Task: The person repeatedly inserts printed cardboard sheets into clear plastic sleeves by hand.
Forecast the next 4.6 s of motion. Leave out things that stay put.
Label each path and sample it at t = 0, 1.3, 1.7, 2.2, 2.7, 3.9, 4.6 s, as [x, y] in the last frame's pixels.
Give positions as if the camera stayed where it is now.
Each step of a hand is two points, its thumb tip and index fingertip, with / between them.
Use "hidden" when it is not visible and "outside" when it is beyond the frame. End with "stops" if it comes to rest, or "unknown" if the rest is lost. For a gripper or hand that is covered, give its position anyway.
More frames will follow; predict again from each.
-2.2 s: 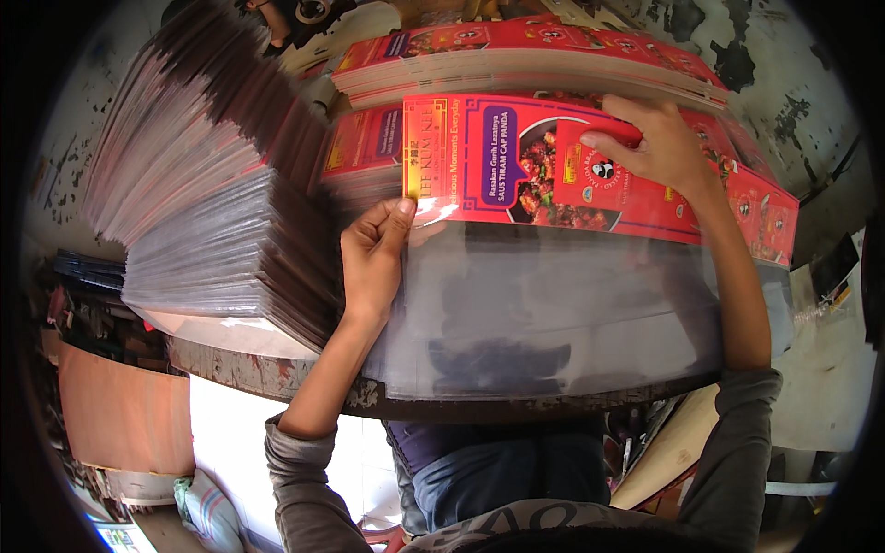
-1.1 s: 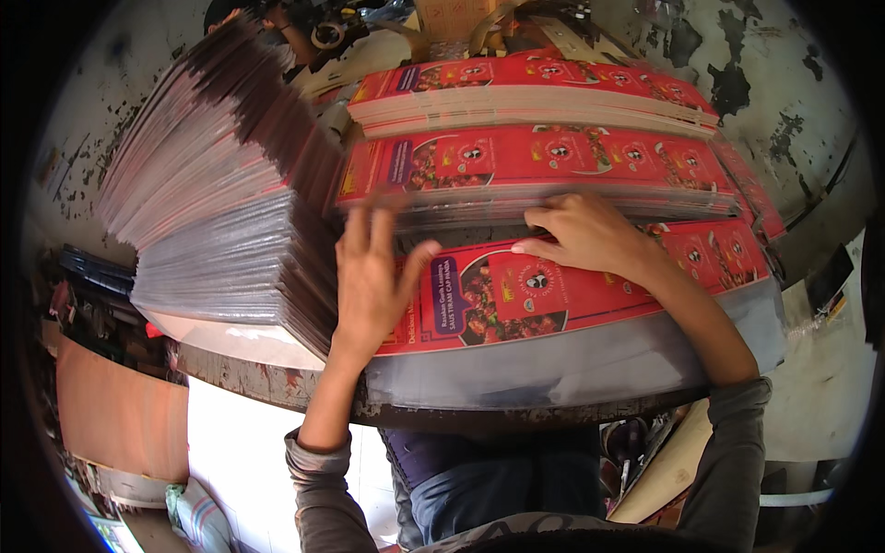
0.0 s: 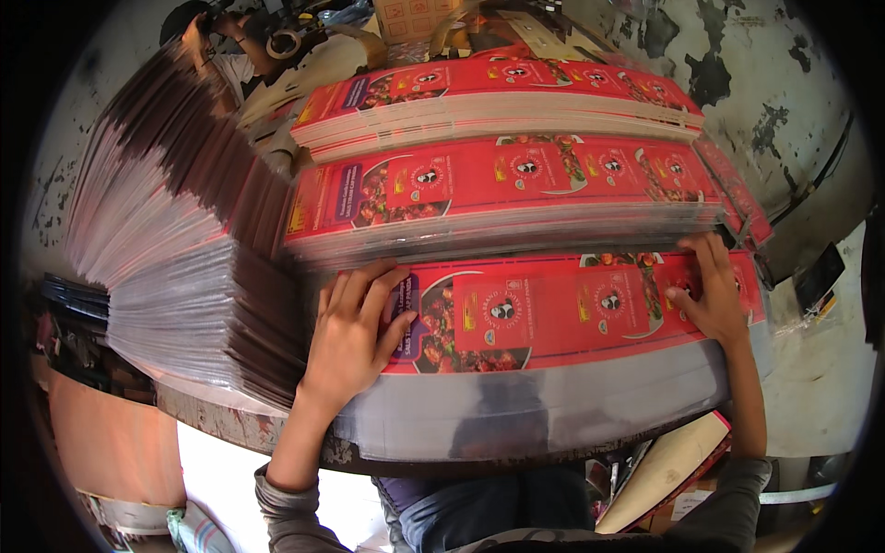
red printed cardboard sheet: [556, 310] [561, 338] [562, 325] [563, 331] [531, 185] [483, 163] hidden
clear plastic sleeve: [556, 339] [561, 338] [562, 322] [562, 326] [531, 179] [483, 163] hidden
left hand: [408, 317]/[401, 272] [441, 354]/[417, 287] [408, 301]/[384, 290] [402, 294]/[384, 284] [332, 168]/[308, 141] [440, 244]/[433, 184] unknown
right hand: [667, 290]/[686, 244] [679, 273]/[692, 267] [687, 261]/[698, 260] [687, 260]/[698, 258] [675, 126]/[681, 125] [697, 130]/[699, 135] [608, 123]/[622, 91]

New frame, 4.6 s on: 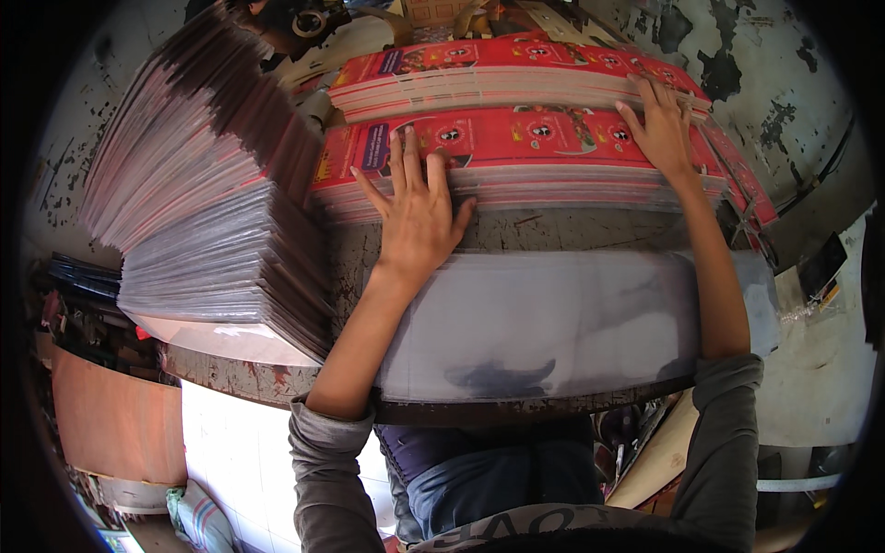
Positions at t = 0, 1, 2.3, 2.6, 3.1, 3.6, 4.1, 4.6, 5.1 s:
red printed cardboard sheet: [498, 53] [498, 53] [498, 53] [499, 57] [500, 50] [507, 59] [510, 52] [546, 41] [621, 136]
right hand: [621, 105]/[633, 76] [626, 104]/[632, 73] [572, 86]/[569, 58] [575, 89]/[566, 57] [590, 74]/[581, 61] [572, 85]/[563, 56] [580, 86]/[560, 48] [641, 97]/[618, 44] [663, 165]/[623, 143]

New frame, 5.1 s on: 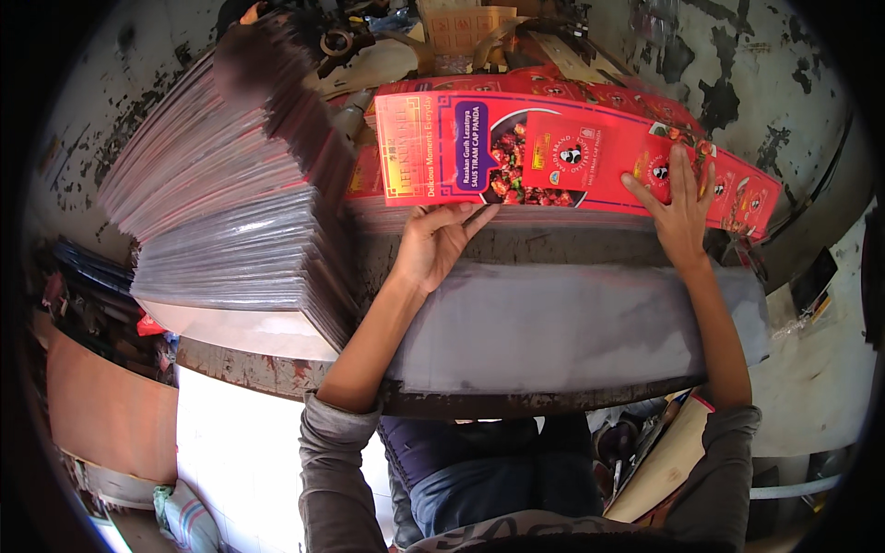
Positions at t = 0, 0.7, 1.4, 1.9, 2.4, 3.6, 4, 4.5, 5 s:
red printed cardboard sheet: [619, 163] [615, 179] [610, 184] [608, 186] [605, 177] [569, 189] [565, 190] [558, 160] [550, 144]
left hand: [463, 212]/[463, 188] [463, 194]/[469, 172] [454, 172]/[416, 160] [446, 169]/[409, 169] [448, 189]/[411, 151] [362, 158]/[350, 189] [352, 161]/[343, 195] [369, 187]/[367, 173] [353, 179]/[359, 169]
right hand: [658, 190]/[623, 170] [644, 218]/[636, 154] [659, 210]/[634, 157] [658, 212]/[633, 157] [633, 216]/[635, 157] [659, 227]/[657, 240] [651, 224]/[649, 230] [666, 182]/[705, 161] [742, 175]/[729, 171]

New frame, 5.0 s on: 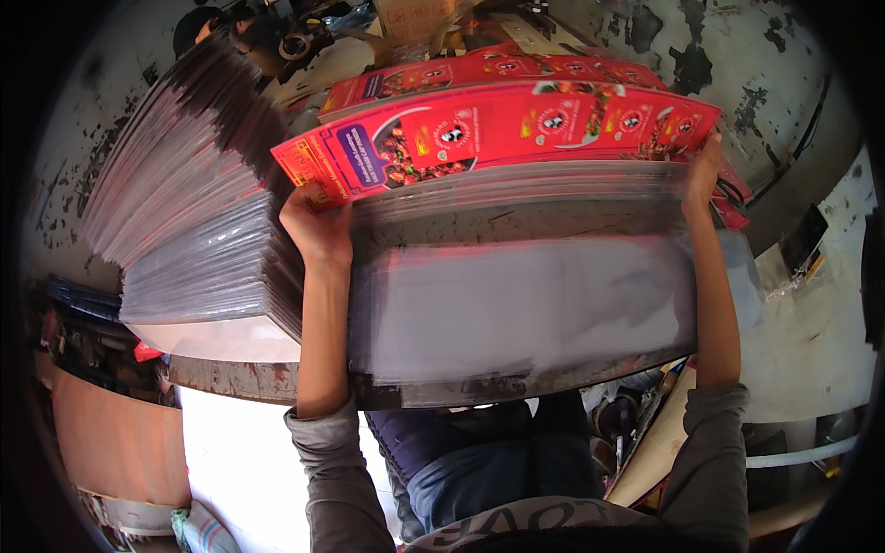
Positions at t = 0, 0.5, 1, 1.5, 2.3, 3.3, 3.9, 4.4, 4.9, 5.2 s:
red printed cardboard sheet: [505, 122] [501, 151] [506, 164] [498, 153] [505, 161] [519, 172] [522, 136] outside outside [440, 5]
clear plastic sleeve: [542, 310] [542, 310] [542, 310] [542, 310] [542, 310] [542, 310] [542, 310] [561, 308] [549, 313] [538, 311]
left hand: [310, 182]/[316, 171] [276, 175]/[299, 162] [267, 176]/[294, 155] [271, 180]/[294, 160] [279, 175]/[306, 159] [270, 175]/[297, 154] [273, 154]/[292, 142] [459, 292]/[451, 260] [445, 271]/[464, 255] [447, 266]/[466, 251]
right hand: [716, 135]/[703, 132] [742, 158]/[712, 143] [747, 164]/[717, 142] unknown

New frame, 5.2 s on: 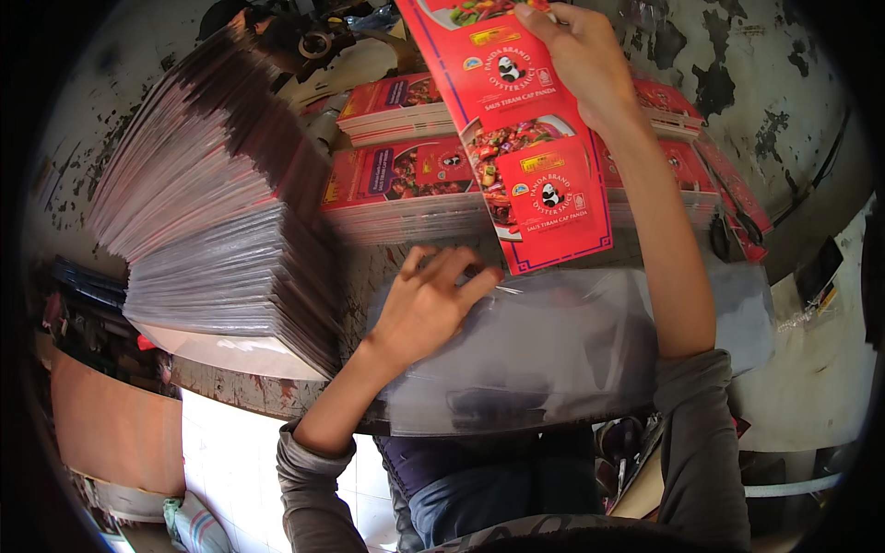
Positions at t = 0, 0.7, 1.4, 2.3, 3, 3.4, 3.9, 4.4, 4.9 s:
red printed cardboard sheet: [477, 11] [510, 90] [631, 220] [628, 241] [629, 248] [629, 247] [627, 234] stops
clear plastic sleeve: [560, 346] [571, 324] [579, 321] [569, 332] [559, 331] [558, 328] [550, 311] stops
left hand: [469, 293]/[490, 279] [454, 240]/[433, 241] [451, 241]/[412, 209] [417, 218]/[432, 220] [433, 240]/[418, 220] [442, 260]/[420, 218] [417, 229]/[421, 223] [415, 226]/[427, 229] [412, 223]/[426, 228]
right hand: [514, 13]/[515, 21] [632, 146]/[642, 155] [712, 225]/[722, 228] [600, 196]/[630, 198] [541, 200]/[576, 183] [542, 196]/[583, 181] [541, 178]/[578, 163] [548, 177]/[579, 144] [548, 181]/[577, 147]

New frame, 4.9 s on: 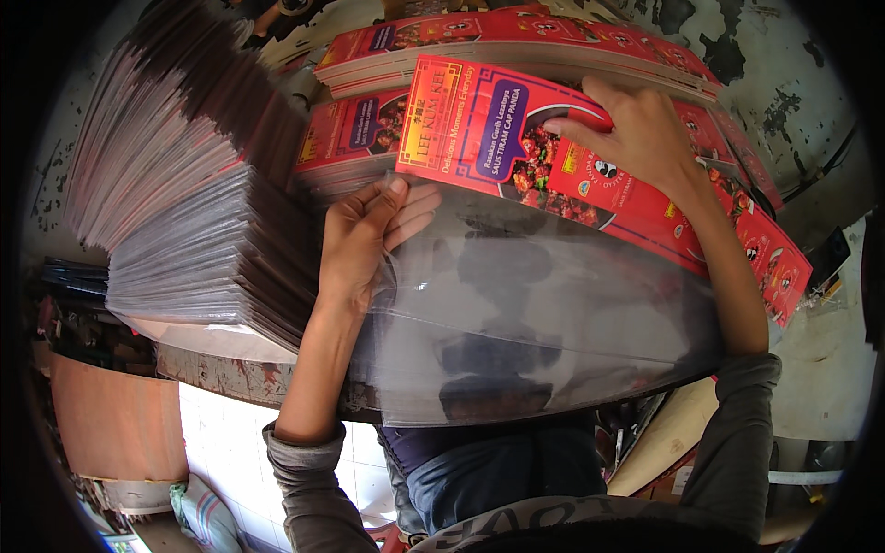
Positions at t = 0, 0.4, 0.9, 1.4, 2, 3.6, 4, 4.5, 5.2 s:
red printed cardboard sheet: [646, 198] [645, 205] [626, 257] [592, 233] [589, 238] [601, 290] [601, 268] [514, 121] [512, 103]
clear plastic sleeve: [560, 276] [562, 277] [592, 317] [591, 293] [592, 282] [602, 287] [602, 263] [514, 118] [512, 101]
left hand: [400, 177]/[417, 183] [401, 176]/[416, 180] [391, 180]/[406, 178] [413, 234]/[390, 183] [475, 295]/[462, 213] [438, 242]/[424, 235] [427, 222]/[410, 209] [450, 227]/[425, 167] [403, 269]/[398, 216]
right hand: [557, 130]/[590, 95] [552, 137]/[583, 106] [521, 221]/[563, 190] [688, 253]/[696, 196] [687, 254]/[697, 190] [705, 220]/[717, 226] [717, 196]/[727, 207] [605, 75]/[623, 76] [524, 161]/[532, 110]

